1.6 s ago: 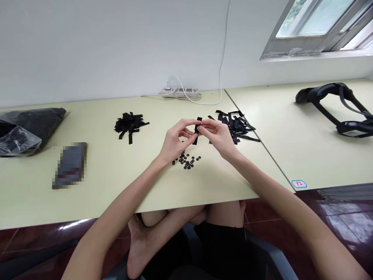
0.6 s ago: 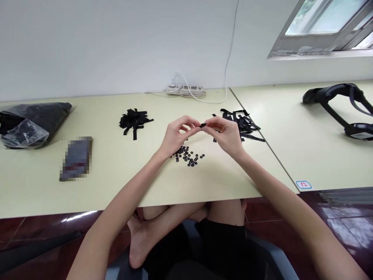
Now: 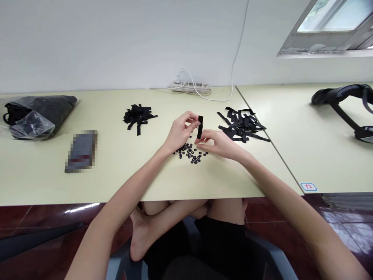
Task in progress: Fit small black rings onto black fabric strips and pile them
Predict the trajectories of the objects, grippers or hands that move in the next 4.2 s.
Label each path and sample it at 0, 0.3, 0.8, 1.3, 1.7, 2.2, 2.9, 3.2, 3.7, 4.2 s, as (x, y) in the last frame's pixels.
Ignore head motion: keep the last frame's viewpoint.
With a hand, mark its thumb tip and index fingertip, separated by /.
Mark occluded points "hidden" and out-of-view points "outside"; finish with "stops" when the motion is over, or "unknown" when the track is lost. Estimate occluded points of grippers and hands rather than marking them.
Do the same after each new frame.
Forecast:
small black ring: hidden hidden (194, 150) (209, 124) (206, 129) (206, 129) (205, 128) (204, 129) hidden hidden
left hand: (202, 122)/(198, 124) (203, 122)/(198, 124) (203, 122)/(199, 124) (204, 122)/(198, 123) (207, 129)/(200, 129) (210, 131)/(200, 130) (208, 130)/(201, 129) (208, 129)/(200, 128) stops
right hand: (197, 146)/(197, 147) (194, 150)/(194, 154) (195, 150)/(194, 152) (209, 124)/(208, 123) (206, 129)/(205, 130) (207, 127)/(207, 130) (206, 126)/(204, 130) (206, 125)/(201, 131) (205, 126)/(202, 132) (205, 125)/(204, 131)

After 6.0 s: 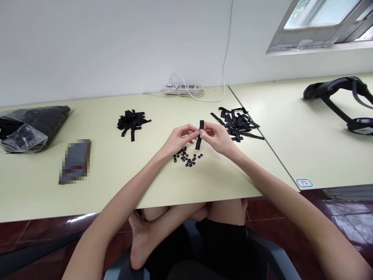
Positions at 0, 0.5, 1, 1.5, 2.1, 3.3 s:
black fabric strip: (200, 135) (198, 130) (193, 133) (197, 128) (201, 123) hidden
left hand: (203, 135)/(199, 136) (201, 131)/(196, 131) (198, 129)/(194, 128) (199, 129)/(196, 131) (197, 127)/(194, 130) (145, 103)/(145, 115)
right hand: (196, 131)/(210, 136) (196, 125)/(203, 134) (199, 122)/(199, 129) (198, 126)/(201, 129) (205, 116)/(208, 123) (202, 125)/(200, 130)

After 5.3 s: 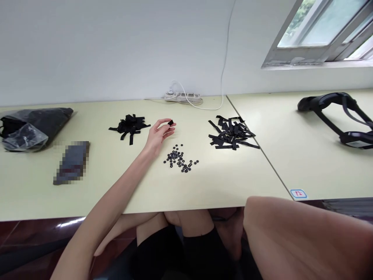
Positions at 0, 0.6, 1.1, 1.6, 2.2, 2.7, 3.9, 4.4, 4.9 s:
black fabric strip: (171, 123) (171, 124) (177, 125) (177, 126) (177, 125) (175, 126) (182, 129) (182, 129) (186, 132)
small black ring: hidden hidden hidden hidden (179, 149) (187, 135) stops
left hand: (171, 126)/(172, 121) (173, 125)/(170, 123) (179, 125)/(174, 127) (180, 127)/(175, 126) (178, 123)/(174, 125) (177, 123)/(174, 129) (183, 128)/(181, 131) (183, 129)/(180, 132) (187, 136)/(183, 136)

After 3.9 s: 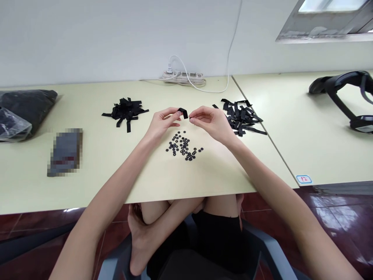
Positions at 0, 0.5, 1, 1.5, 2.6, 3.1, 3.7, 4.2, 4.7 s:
black fabric strip: (184, 113) (184, 113) (188, 117) (189, 115) (189, 115) (190, 118) (188, 120) (181, 114) (182, 115)
left hand: (185, 111)/(183, 115) (186, 113)/(181, 117) (190, 121)/(185, 121) (191, 119)/(186, 122) (190, 116)/(187, 116) (191, 118)/(188, 116) (191, 119)/(185, 121) (184, 112)/(178, 115) (186, 113)/(179, 116)
right hand: (189, 120)/(189, 120) (188, 119)/(188, 118) (192, 116)/(189, 117) (191, 116)/(186, 118) (189, 116)/(190, 117) (190, 117)/(190, 118) (187, 118)/(190, 120) (189, 140)/(186, 143) (187, 145)/(185, 147)

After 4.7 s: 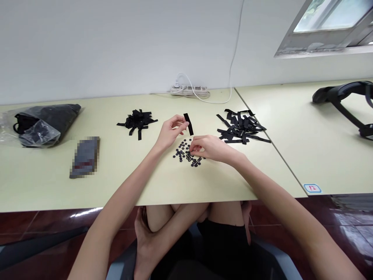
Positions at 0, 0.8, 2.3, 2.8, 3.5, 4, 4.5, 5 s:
black fabric strip: (189, 124) (190, 126) (195, 131) (196, 132) (193, 130) (192, 130) (193, 128) (197, 129)
small black ring: hidden (190, 152) (196, 127) (197, 128) (195, 128) (195, 128) hidden hidden
left hand: (192, 123)/(185, 125) (194, 125)/(186, 126) (197, 131)/(193, 132) (198, 132)/(194, 133) (196, 131)/(191, 131) (196, 130)/(191, 131) (196, 127)/(195, 128) (192, 127)/(195, 126)
right hand: (193, 152)/(191, 154) (190, 151)/(191, 155) (196, 126)/(198, 125) (196, 126)/(198, 125) (194, 129)/(198, 125) (194, 129)/(198, 122) (197, 125)/(201, 122) (200, 126)/(199, 125)

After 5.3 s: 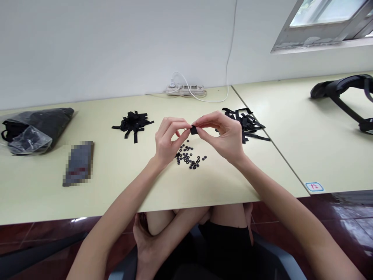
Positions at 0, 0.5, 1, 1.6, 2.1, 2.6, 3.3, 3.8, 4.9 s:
left hand: (189, 129)/(191, 128) (189, 128)/(190, 127) (191, 128)/(191, 127) (191, 128)/(191, 129) (192, 128)/(191, 129) (193, 127)/(191, 128) (192, 124)/(187, 130) (192, 126)/(189, 134) (187, 119)/(187, 123)

